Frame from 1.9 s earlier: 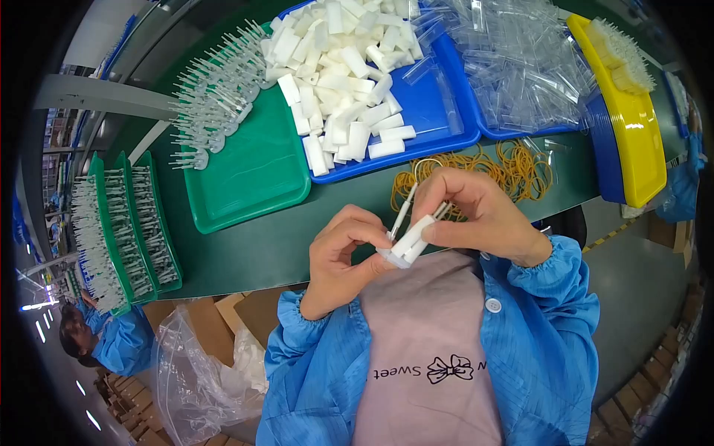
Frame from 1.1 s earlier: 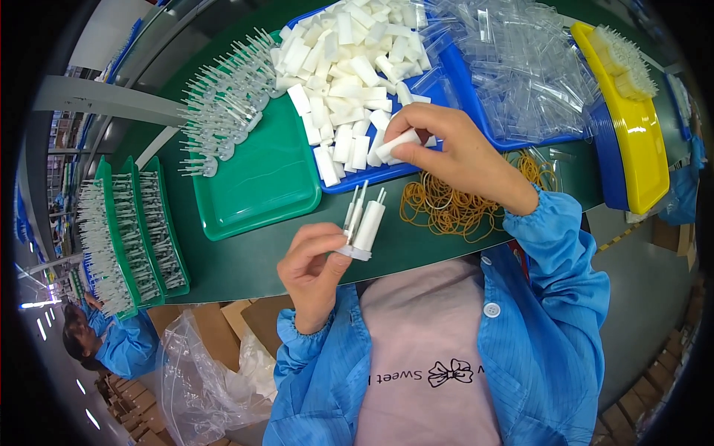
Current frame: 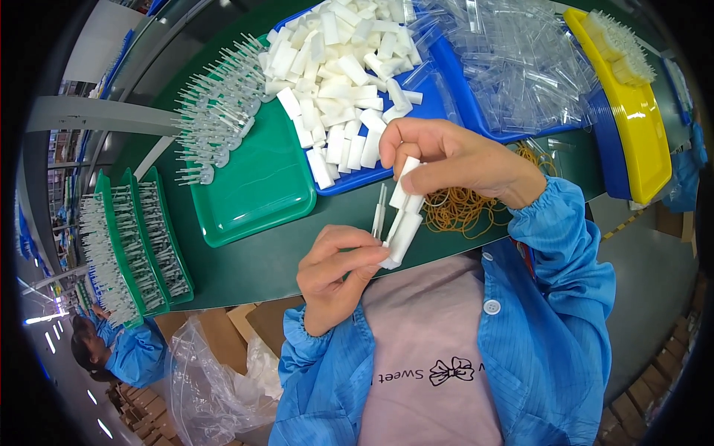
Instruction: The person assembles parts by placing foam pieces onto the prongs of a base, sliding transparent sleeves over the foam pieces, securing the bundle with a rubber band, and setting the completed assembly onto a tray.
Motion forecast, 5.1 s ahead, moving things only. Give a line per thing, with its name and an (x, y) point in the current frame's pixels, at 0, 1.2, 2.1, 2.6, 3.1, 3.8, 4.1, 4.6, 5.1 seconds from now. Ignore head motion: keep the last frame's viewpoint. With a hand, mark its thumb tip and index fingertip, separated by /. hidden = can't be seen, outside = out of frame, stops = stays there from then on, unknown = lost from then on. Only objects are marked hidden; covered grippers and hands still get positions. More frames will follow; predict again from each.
pronged plastic base: (389, 237) (389, 244) (379, 239) (379, 238) (378, 234) (383, 246) (380, 242) (380, 243) (374, 252)
white foam piece: (408, 186) (393, 237) (387, 233) (390, 233) (389, 227) (396, 247) (392, 242) (391, 248) hidden
white foam piece: hidden hidden (378, 152) (390, 155) (386, 171) (403, 202) (393, 197) (386, 224) (382, 245)
left hand: (381, 262)/(383, 249) (378, 256)/(354, 231) (371, 262)/(362, 253) (376, 260)/(374, 257) (377, 261)/(380, 254) (379, 273)/(379, 268) (376, 269)/(376, 264) (383, 267)/(379, 261) (378, 268)/(344, 294)
right hand: (408, 191)/(384, 168) (396, 222)/(394, 219) (387, 163)/(370, 146) (387, 155)/(378, 141) (387, 160)/(379, 153) (402, 194)/(400, 183) (396, 193)/(397, 180) (386, 228)/(392, 212) (378, 253)/(379, 234)

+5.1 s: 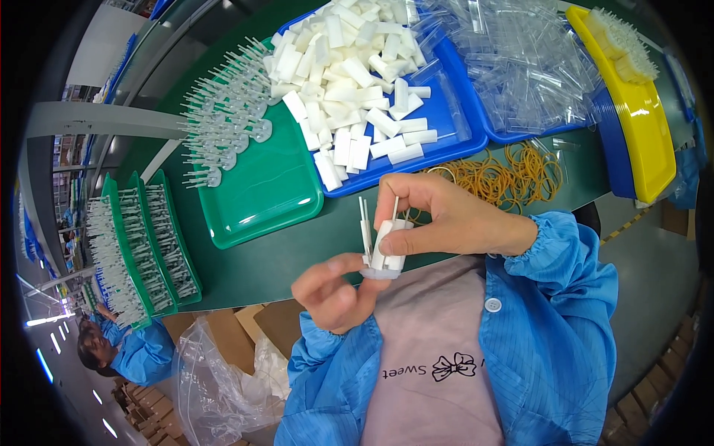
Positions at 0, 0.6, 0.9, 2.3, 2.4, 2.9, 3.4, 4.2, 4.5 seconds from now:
pronged plastic base: (382, 252) (379, 247) (371, 230) (375, 216) (377, 218) (388, 225) (390, 228) (385, 226) (378, 209)
white foam piece: (389, 245) (381, 239) (374, 220) (385, 210) (387, 211) (401, 220) (403, 223) hidden hidden
white foam piece: hidden hidden hidden (391, 134) (391, 138) (397, 167) (400, 186) (390, 223) (380, 200)
left hand: (385, 268)/(352, 293) (394, 277)/(328, 274) (377, 257)/(319, 233) (370, 245)/(365, 232) (374, 246)/(370, 235) (377, 256)/(384, 238) (381, 265)/(396, 248) (382, 239)/(355, 220) (364, 230)/(354, 218)
right hand: (385, 253)/(386, 234) (380, 245)/(375, 220) (387, 212)/(363, 174) (387, 134)/(383, 133) (386, 134)/(386, 139) (387, 161)/(393, 168) (393, 173)/(398, 179) (383, 214)/(388, 213) (393, 146)/(397, 142)

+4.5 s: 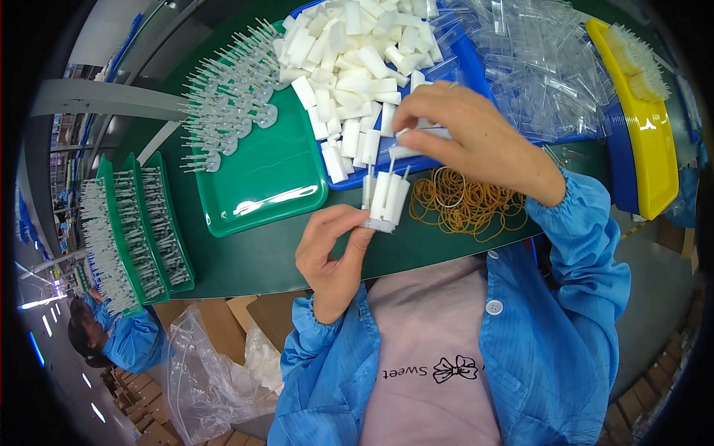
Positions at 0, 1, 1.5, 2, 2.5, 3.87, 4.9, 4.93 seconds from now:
pronged plastic base: (385, 206) (391, 217) (397, 222) (403, 227) (410, 231) (412, 238) (338, 211) (339, 212)
white foam piece: (387, 196) (395, 208) (402, 213) (408, 218) (422, 224) hidden hidden hidden
white foam piece: (406, 151) (400, 145) (419, 123) (419, 142) (418, 150) (420, 232) hidden hidden
left hand: (369, 227)/(359, 214) (374, 237)/(371, 223) unknown
right hand: (407, 142)/(410, 138) (426, 146)/(428, 142) (424, 116)/(401, 108) (429, 128)/(401, 90) (429, 139)/(396, 98) (430, 221)/(435, 215) (576, 180)/(583, 166) (573, 181)/(580, 167)

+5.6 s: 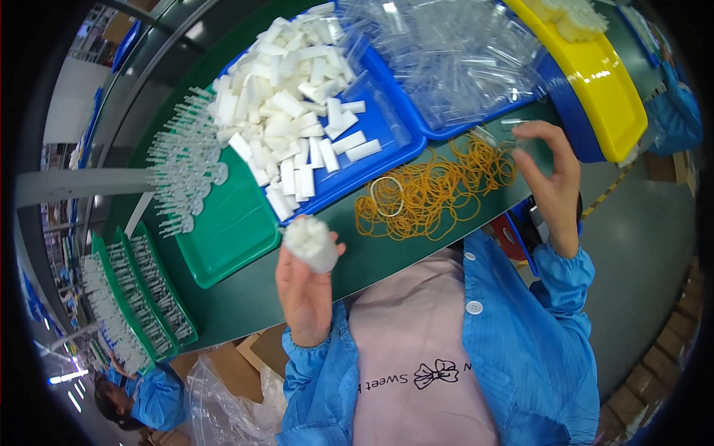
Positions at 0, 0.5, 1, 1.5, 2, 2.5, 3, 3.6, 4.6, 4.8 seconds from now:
pronged plastic base: (311, 245) (351, 255) (349, 252) (345, 257) (347, 261) (347, 262) (343, 262) (341, 269) (345, 238) (352, 240)
clear plastic sleeve: (514, 126) (398, 230) (379, 245) (379, 251) (374, 256) (371, 253) (367, 254) (366, 259) (393, 228) (393, 232)
left hand: (297, 259)/(298, 219) (360, 275)/(328, 242) (363, 274)/(332, 246) (362, 272)/(342, 256) (357, 272)/(338, 254) (352, 268)/(338, 250) (347, 265)/(332, 248) (348, 267)/(334, 249) (336, 266)/(320, 231) (349, 270)/(327, 234)
right hand: (518, 157)/(523, 133) (395, 253)/(397, 202) (385, 262)/(386, 225) (388, 261)/(391, 230) (386, 265)/(387, 235) (382, 262)/(383, 229) (377, 267)/(378, 238) (375, 276)/(382, 243) (409, 238)/(408, 203) (405, 236)/(413, 209)

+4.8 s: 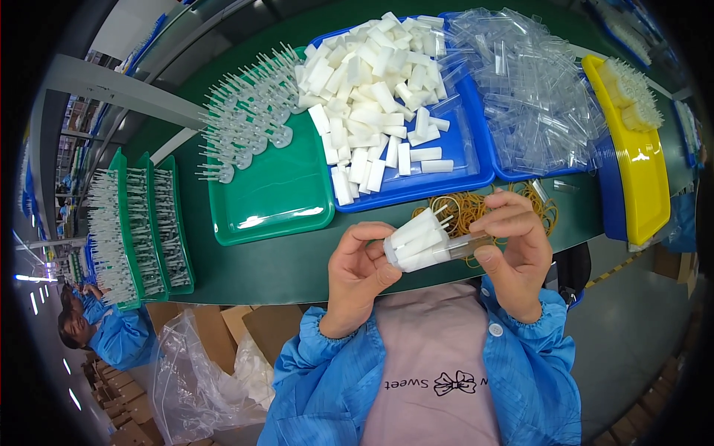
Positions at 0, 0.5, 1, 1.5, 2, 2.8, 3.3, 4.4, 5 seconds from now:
pronged plastic base: (413, 244) (423, 253) (395, 224) (392, 223) (400, 234) (407, 241) (411, 246) (421, 243) (403, 234)
clear plastic sleeve: (460, 248) (436, 267) (403, 234) (400, 232) (414, 245) (416, 252) (424, 258) hidden hidden
clear plastic sleeve: hidden hidden hidden hidden (453, 190) (459, 219) (455, 216) (465, 217) (445, 224)
left hand: (402, 271)/(388, 232) (410, 280)/(398, 244) (375, 246)/(372, 217) (369, 247)/(368, 217) (392, 267)/(369, 231) (402, 275)/(390, 236) (403, 277)/(405, 246) (410, 270)/(426, 238) (394, 264)/(388, 225)
right hand: (467, 254)/(482, 232) (446, 278)/(460, 261) (460, 203)/(461, 174) (459, 160)/(454, 137) (466, 198)/(470, 152) (461, 234)/(472, 192) (463, 230)/(471, 187) (468, 231)/(476, 186) (465, 221)/(469, 198)

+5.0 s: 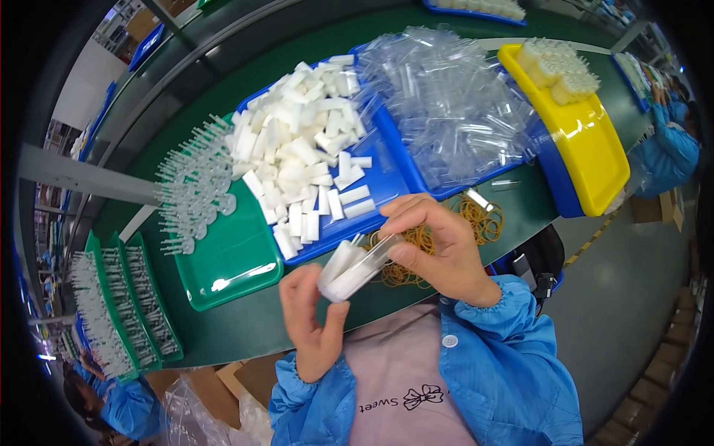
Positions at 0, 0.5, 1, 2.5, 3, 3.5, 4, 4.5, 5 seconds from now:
pronged plastic base: (345, 274) (348, 269) (357, 276) (331, 276) (346, 282) (348, 279) (358, 283) (349, 278) (355, 278)
clear plastic sleeve: (373, 260) (379, 264) (374, 286) (346, 284) (363, 291) (362, 290) hidden hidden hidden
clear plastic sleeve: hidden hidden hidden (382, 176) (386, 247) (385, 255) (386, 263) (378, 258) (389, 255)
left hand: (344, 302)/(327, 269) (338, 296)/(314, 264) (350, 303)/(331, 274) (331, 304)/(305, 275) (356, 311)/(321, 273) (358, 308)/(336, 279) (363, 312)/(352, 282) (357, 306)/(342, 279) (359, 304)/(350, 279)
right hand: (392, 253)/(390, 231) (403, 256)/(403, 240) (396, 281)/(402, 269) (394, 187)/(385, 168) (397, 238)/(390, 231) (392, 250)/(384, 244) (391, 260)/(383, 250) (387, 260)/(374, 237) (390, 263)/(392, 240)

